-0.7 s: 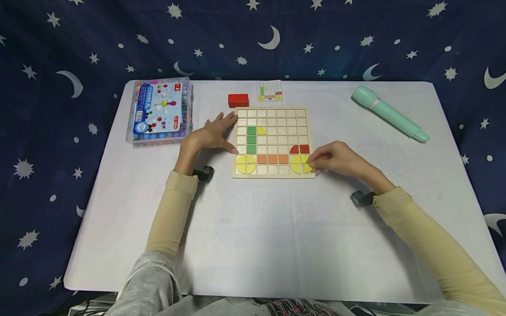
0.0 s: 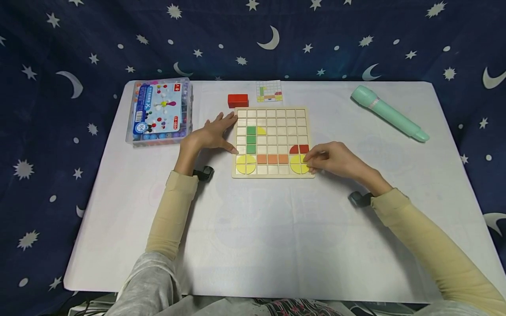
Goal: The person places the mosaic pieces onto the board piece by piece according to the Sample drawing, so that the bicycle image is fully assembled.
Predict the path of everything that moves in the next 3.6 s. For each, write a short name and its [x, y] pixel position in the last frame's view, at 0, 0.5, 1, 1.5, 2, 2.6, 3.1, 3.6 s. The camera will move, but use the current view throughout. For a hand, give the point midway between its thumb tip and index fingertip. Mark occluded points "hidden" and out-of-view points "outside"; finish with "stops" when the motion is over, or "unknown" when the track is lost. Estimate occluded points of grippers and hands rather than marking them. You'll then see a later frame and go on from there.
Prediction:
small blue mosaic piece: [337, 161] [337, 161] [337, 161] [337, 160] [334, 162] [317, 153] [301, 152] [285, 160]
right hand: [310, 164] [322, 158] [336, 155] [341, 159] [337, 162] [322, 155] [304, 154] [287, 161]

